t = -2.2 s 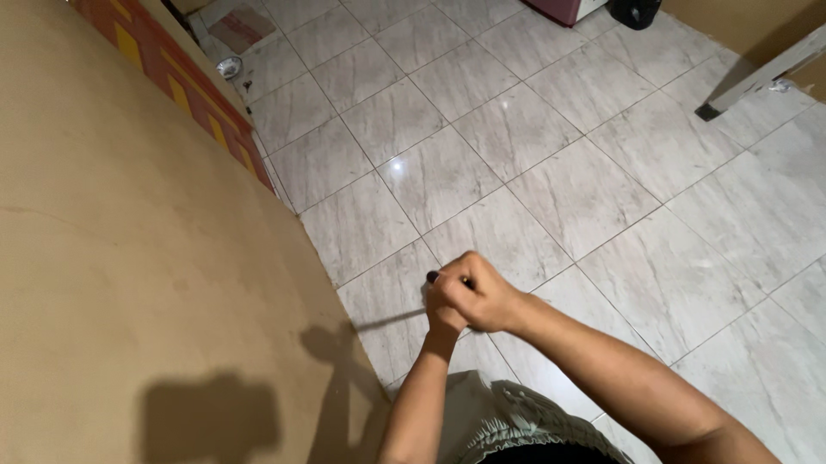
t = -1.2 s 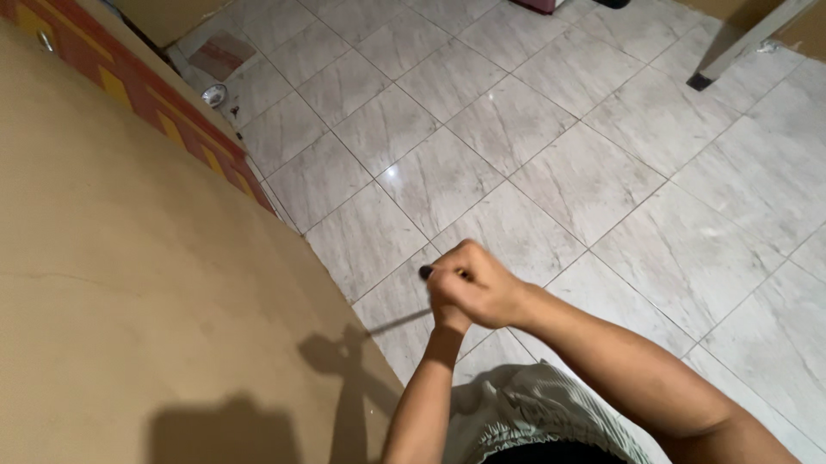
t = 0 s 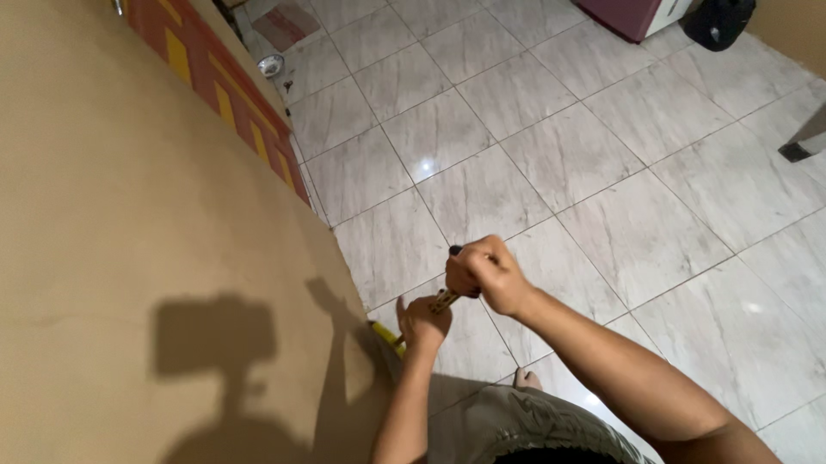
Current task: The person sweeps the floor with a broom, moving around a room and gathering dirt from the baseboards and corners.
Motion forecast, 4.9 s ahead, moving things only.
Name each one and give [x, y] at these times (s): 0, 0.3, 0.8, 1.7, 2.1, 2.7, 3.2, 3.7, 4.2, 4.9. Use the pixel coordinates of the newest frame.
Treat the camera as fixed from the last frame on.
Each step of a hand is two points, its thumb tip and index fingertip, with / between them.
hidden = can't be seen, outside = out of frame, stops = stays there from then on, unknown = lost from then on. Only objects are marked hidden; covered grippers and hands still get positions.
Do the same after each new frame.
broom with yellow head: [434, 307] [448, 286] [440, 254] [405, 201] [395, 206] [375, 179] [399, 158] [368, 169] [369, 113] [398, 94]
left hand: [442, 300]/[442, 313] [464, 283]/[459, 286] [447, 253]/[446, 263] [424, 217]/[422, 226] [421, 219]/[419, 220] [395, 192]/[398, 203] [440, 178]/[435, 181] [388, 183]/[388, 191] [402, 135]/[397, 142] [423, 107]/[421, 110]
right hand: [461, 252]/[484, 281] [451, 262]/[464, 282] [469, 193]/[493, 219] [411, 127]/[429, 155] [388, 159]/[399, 181] [389, 118]/[401, 142] [366, 107]/[373, 132] [377, 116]/[384, 139] [339, 53]/[352, 75] [378, 39]/[382, 59]

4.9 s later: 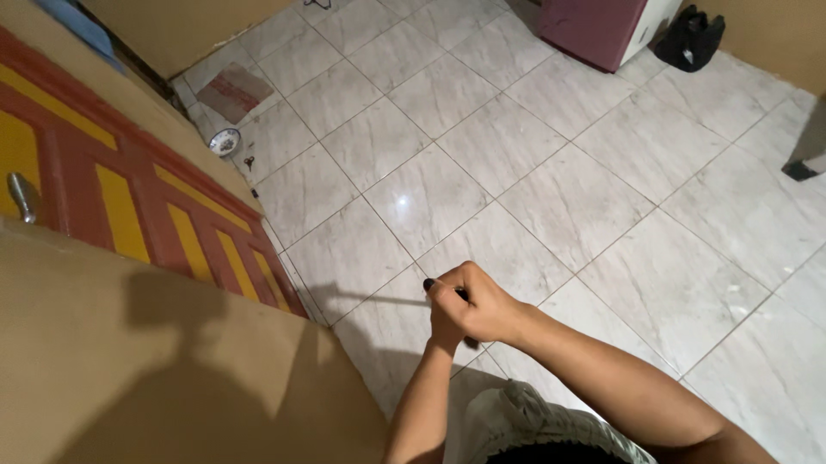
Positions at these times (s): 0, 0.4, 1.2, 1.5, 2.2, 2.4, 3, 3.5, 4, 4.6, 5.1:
broom with yellow head: [456, 309] [419, 282] [379, 220] [346, 231] [331, 205] [333, 212] [320, 192] [317, 189] [319, 131] [317, 115] [266, 122]
left hand: [473, 288]/[468, 287] [432, 282]/[432, 288] [409, 230]/[409, 236] [370, 239]/[372, 247] [367, 217]/[364, 225] [366, 227]/[366, 233] [364, 204]/[362, 213] [354, 202]/[355, 208] [350, 157]/[348, 167] [359, 130]/[364, 136] [292, 142]/[295, 152]
right hand: [440, 288]/[448, 312] [435, 233]/[456, 269] [364, 162]/[375, 194] [356, 183]/[367, 212] [312, 149]/[327, 182] [324, 162]/[335, 193] [300, 133]/[313, 164] [295, 150]/[305, 172] [306, 63]/[318, 85] [269, 76]/[284, 91] [261, 58]/[272, 80]

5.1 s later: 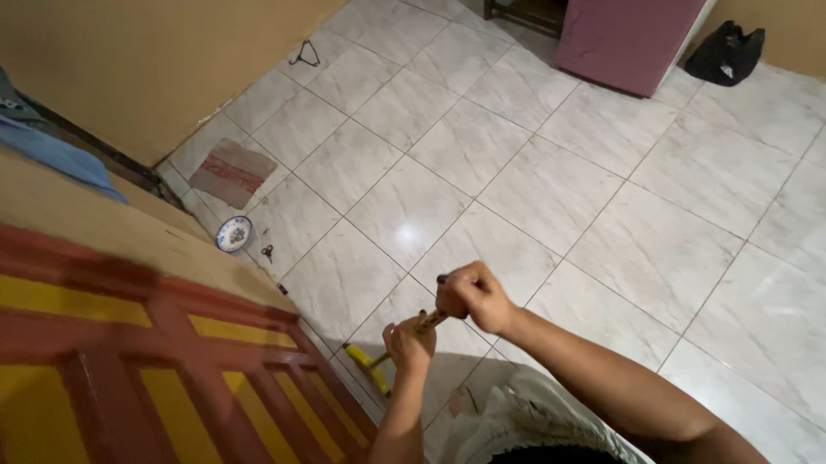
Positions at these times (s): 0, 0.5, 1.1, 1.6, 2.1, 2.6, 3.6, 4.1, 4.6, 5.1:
broom with yellow head: [421, 326] [421, 275] [393, 274] [396, 252] [435, 231] [413, 184] [314, 169] [329, 161] [330, 151] [391, 136]
left hand: [426, 317]/[429, 327] [444, 271]/[447, 274] [429, 276]/[424, 283] [423, 256]/[422, 265] [467, 235]/[468, 239] [437, 202]/[436, 211] [339, 186]/[337, 195] [374, 172]/[374, 179] [359, 171]/[358, 181] [429, 159]/[430, 169]
right hand: [451, 278]/[472, 306] [382, 264]/[402, 292] [382, 250]/[396, 273] [410, 200]/[424, 232] [408, 204]/[419, 222] [427, 118]/[443, 143] [325, 106]/[336, 127] [280, 121]/[286, 139] [336, 98]/[341, 121] [347, 92]/[354, 110]

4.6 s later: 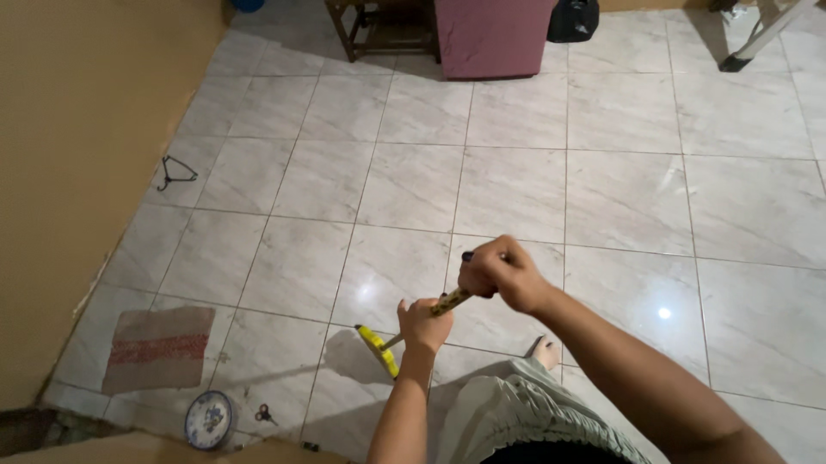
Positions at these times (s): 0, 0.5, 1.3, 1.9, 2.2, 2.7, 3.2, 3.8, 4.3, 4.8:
broom with yellow head: [435, 311] [504, 252] [567, 185] [542, 159] [571, 143] [514, 109] [538, 121] [527, 115] [511, 78] [481, 82]
left hand: [445, 302]/[447, 314] [520, 246]/[523, 256] [579, 186]/[569, 191] [539, 172]/[535, 187] [591, 166]/[585, 165] [520, 134]/[517, 148] [554, 146]/[554, 151] [537, 144]/[532, 154] [534, 114]/[529, 125] [491, 105]/[487, 121]
right hand: [474, 256]/[501, 284] [490, 243]/[510, 260] [569, 138]/[570, 161] [607, 92]/[621, 117] [573, 86]/[587, 109] [577, 16]/[592, 45] [534, 57]/[542, 77] [571, 43]/[579, 66] [503, 8]/[506, 31] [513, 24]/[519, 44]

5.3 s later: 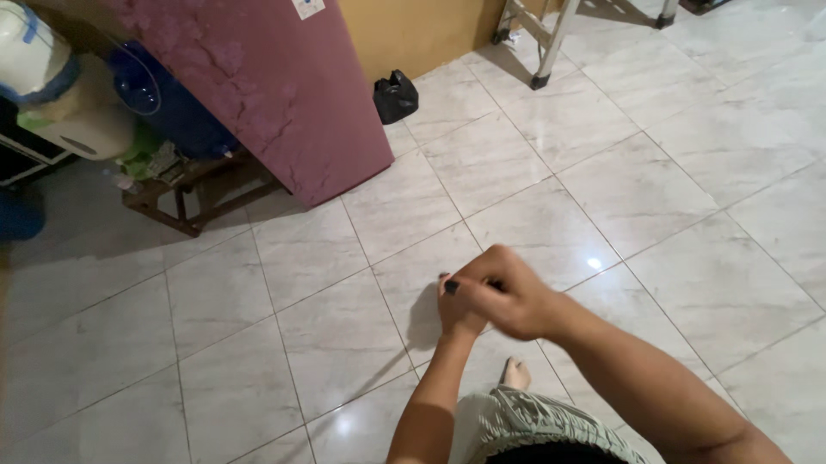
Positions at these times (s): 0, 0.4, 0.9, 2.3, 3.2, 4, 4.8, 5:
broom with yellow head: [472, 299] [454, 271] [451, 231] [353, 203] [356, 171] [380, 126] [401, 91] [412, 89]
left hand: [485, 285]/[485, 296] [465, 267]/[463, 278] [465, 234]/[464, 245] [383, 207]/[386, 219] [390, 184]/[390, 189] [398, 148]/[399, 160] [410, 112]/[411, 128] [429, 110]/[426, 122]
right hand: [463, 286]/[481, 308] [466, 216]/[484, 239] [443, 184]/[462, 209] [329, 161]/[343, 177] [334, 123]/[348, 139] [382, 56]/[396, 75] [420, 19]/[433, 39] [417, 28]/[425, 46]

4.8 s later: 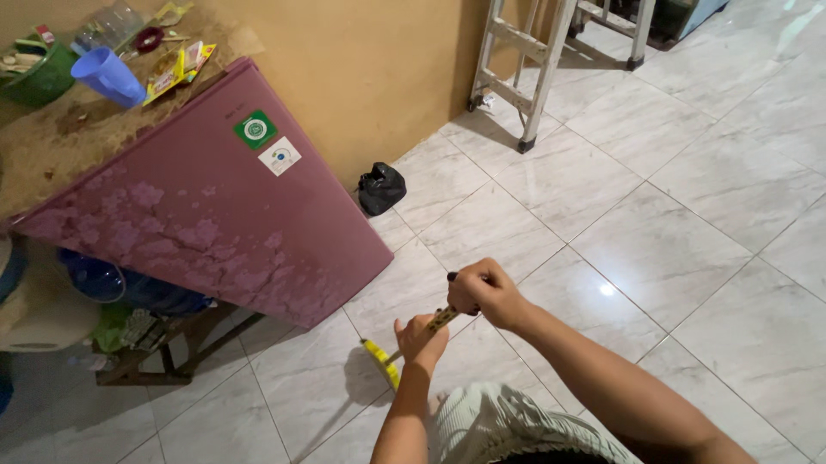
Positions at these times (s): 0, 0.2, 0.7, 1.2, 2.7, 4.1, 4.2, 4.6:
broom with yellow head: [435, 325] [445, 309] [415, 273] [385, 266] [420, 215] [454, 123] [452, 117] [462, 132]
left hand: [440, 314]/[444, 329] [460, 301]/[458, 310] [433, 272]/[435, 282] [416, 267]/[411, 263] [447, 230]/[444, 243] [466, 150]/[464, 160] [465, 140]/[459, 152] [474, 152]/[468, 160]
right hand: [459, 277]/[483, 302] [452, 275]/[469, 298] [418, 214]/[442, 242] [360, 242]/[369, 260] [421, 155]/[431, 185] [481, 52]/[487, 82] [488, 49]/[491, 79] [495, 93]/[499, 117]

